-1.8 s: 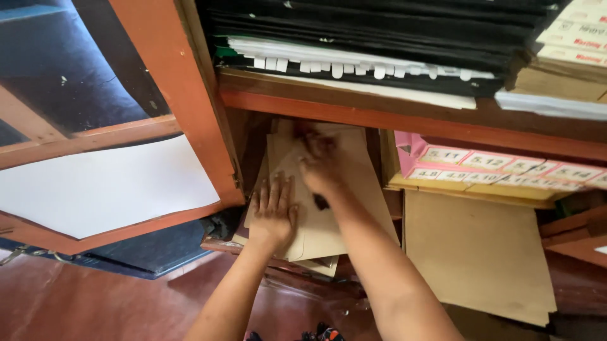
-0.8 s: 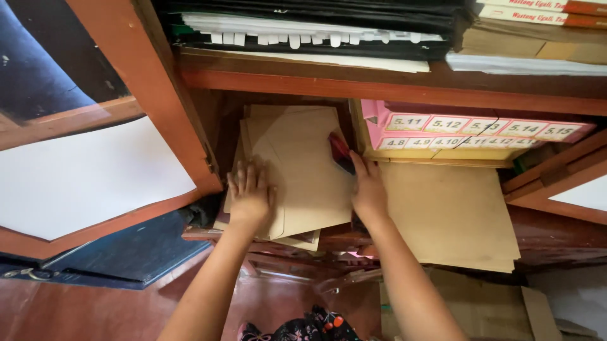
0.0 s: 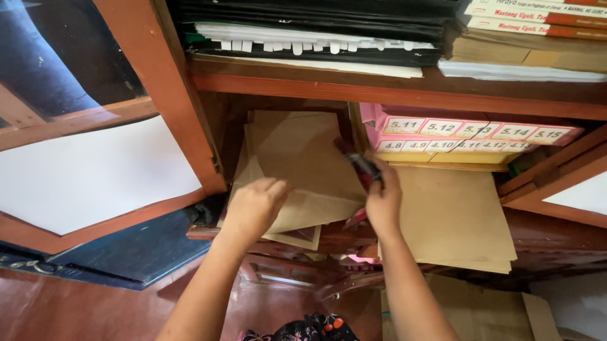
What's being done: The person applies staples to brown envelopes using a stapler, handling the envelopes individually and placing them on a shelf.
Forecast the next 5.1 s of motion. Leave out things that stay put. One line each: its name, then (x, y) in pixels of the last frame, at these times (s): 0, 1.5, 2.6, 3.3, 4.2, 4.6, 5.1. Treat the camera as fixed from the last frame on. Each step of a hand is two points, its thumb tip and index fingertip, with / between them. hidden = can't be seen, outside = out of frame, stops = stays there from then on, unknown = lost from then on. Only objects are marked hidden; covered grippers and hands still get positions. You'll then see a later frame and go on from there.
red and black plaid cloth: (361, 175) (351, 187) (264, 153) (275, 181) (353, 163) stops
brown envelope: (305, 175) (299, 189) (300, 185) (300, 184) (272, 203) (291, 195) (423, 188)
left hand: (285, 194)/(287, 189) (262, 182)/(266, 186) (266, 188)/(273, 189) (258, 182)/(269, 191) (231, 187)/(240, 187) (257, 170)/(252, 176) (347, 190)/(319, 154)
right hand: (374, 181)/(370, 156) (353, 183)/(355, 147) (254, 173)/(249, 160) (262, 209)/(261, 185) (289, 180)/(298, 157) (302, 239)/(286, 175) (479, 223)/(487, 217)

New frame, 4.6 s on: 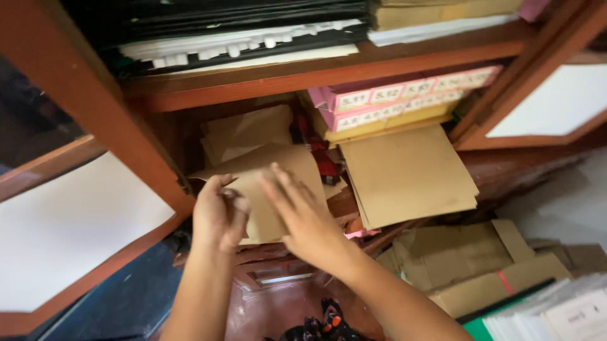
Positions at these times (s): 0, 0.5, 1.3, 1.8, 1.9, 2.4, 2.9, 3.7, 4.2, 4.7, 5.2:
brown envelope: (266, 189) (381, 149) (412, 174) (405, 169) (401, 169) (394, 168) (398, 173) (427, 142) (431, 140) (432, 144) (445, 125)
stack of brown envelopes: (406, 175) (406, 175) (406, 175) (406, 175) (406, 175) (411, 164) (414, 167) (459, 134) (462, 133) (466, 138) (508, 121)
left hand: (227, 176)/(224, 183) (316, 170)/(282, 144) (399, 231)/(405, 203) (391, 222)/(400, 203) (387, 223)/(396, 202) (368, 195)/(354, 173) (367, 180)/(341, 170) (379, 155)/(372, 142) (371, 154)/(374, 144) (373, 148)/(374, 139) (376, 120)/(380, 106)
right hand: (288, 227)/(255, 171) (439, 168)/(445, 160) (450, 156)/(455, 141) (422, 156)/(421, 141) (419, 153)/(417, 140) (443, 159)/(452, 152) (445, 162)/(449, 159) (481, 142)/(491, 123) (482, 144)/(493, 122) (487, 149)/(501, 127) (533, 128)/(555, 93)

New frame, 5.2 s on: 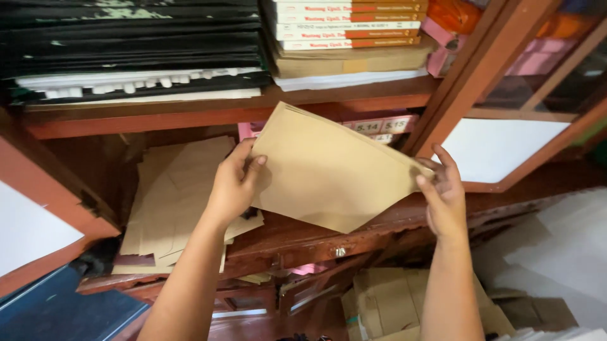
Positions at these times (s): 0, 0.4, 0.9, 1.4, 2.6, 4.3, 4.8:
brown envelope: (334, 169) (329, 154) (285, 149) (174, 85) outside outside hidden
stack of brown envelopes: (334, 169) (329, 154) (285, 149) (174, 85) outside outside outside
left hand: (262, 161)/(268, 148) (240, 162)/(241, 143) (172, 170)/(168, 146) (12, 182)/(1, 138) outside outside unknown
right hand: (418, 176)/(437, 145) (383, 204)/(383, 182) (361, 181)/(363, 156) (304, 144)/(318, 104) outside outside outside

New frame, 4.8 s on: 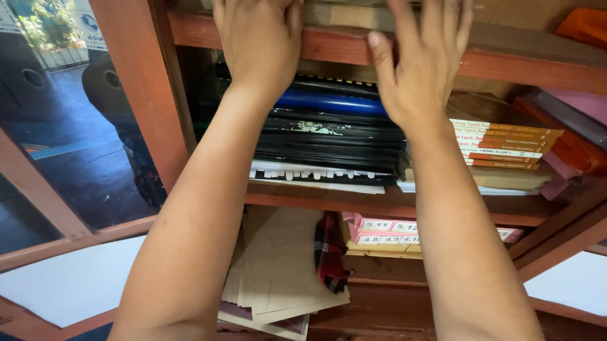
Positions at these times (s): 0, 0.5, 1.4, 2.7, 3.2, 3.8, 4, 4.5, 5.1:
red and black plaid cloth: (331, 252) (331, 252) (331, 252) (326, 236) (259, 252) (306, 215) (316, 216) (304, 252) (347, 266)
right hand: (368, 30)/outside (361, 31)/outside (360, 37)/(372, 6) (311, 274)/(308, 258) (255, 269)/(246, 252) (288, 224)/(296, 209) (306, 230)/(313, 218) (305, 281)/(299, 275) (320, 276)/(325, 266)

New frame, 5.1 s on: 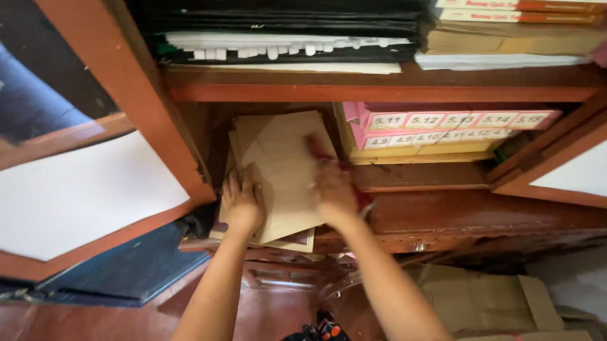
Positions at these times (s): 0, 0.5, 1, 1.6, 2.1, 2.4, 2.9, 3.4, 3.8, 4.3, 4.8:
red and black plaid cloth: (340, 178) (276, 176) (320, 140) (310, 213) (307, 216) (298, 218) (372, 222) (524, 155) (379, 161) (321, 186) (282, 183)
brown envelope: (289, 175) (289, 175) (289, 175) (289, 175) (289, 175) (274, 177) (295, 194) (360, 224) (292, 193) (286, 199) (286, 195)
left hand: (260, 186)/(248, 172) (256, 191)/(243, 177) (255, 184)/(234, 169) (250, 181)/(238, 172) (245, 201)/(239, 179) (237, 203)/(232, 184) (276, 217)/(261, 188) (286, 213)/(295, 209) (253, 199)/(247, 194) (247, 197)/(242, 194) (245, 196)/(244, 193)
right hand: (309, 187)/(314, 176) (252, 192)/(253, 170) (285, 151)/(294, 134) (274, 242)/(261, 218) (257, 234)/(266, 206) (260, 225)/(257, 215) (364, 203)/(355, 197) (507, 185)/(556, 158) (368, 195)/(392, 160) (276, 186)/(278, 171) (231, 186)/(231, 168)

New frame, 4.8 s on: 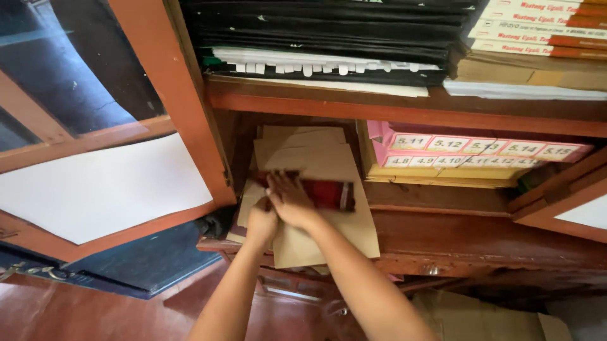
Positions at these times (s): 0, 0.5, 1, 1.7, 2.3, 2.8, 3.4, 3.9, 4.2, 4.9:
red and black plaid cloth: (313, 192) (347, 185) (376, 241) (365, 167) stops
brown envelope: (318, 204) (317, 205) (321, 204) (301, 232) (374, 214) (521, 214) (565, 217) (463, 229) (473, 232) (479, 229)
left hand: (278, 201)/(276, 198) (281, 199)/(274, 195) (287, 203)/(283, 200) (268, 234)/(261, 218) (342, 185)/(349, 173) (519, 230)/(488, 155) (500, 201)/(483, 197) (416, 197)/(403, 194) (421, 197)/(408, 194) (432, 193)/(424, 191)
right hand: (267, 190)/(268, 174) (309, 180)/(321, 166) (343, 237)/(339, 217) (314, 188)/(323, 166) (388, 318)/(411, 233) (606, 252)/outside outside (513, 231)/(519, 217) (520, 230)/(521, 216) (506, 227)/(520, 212)

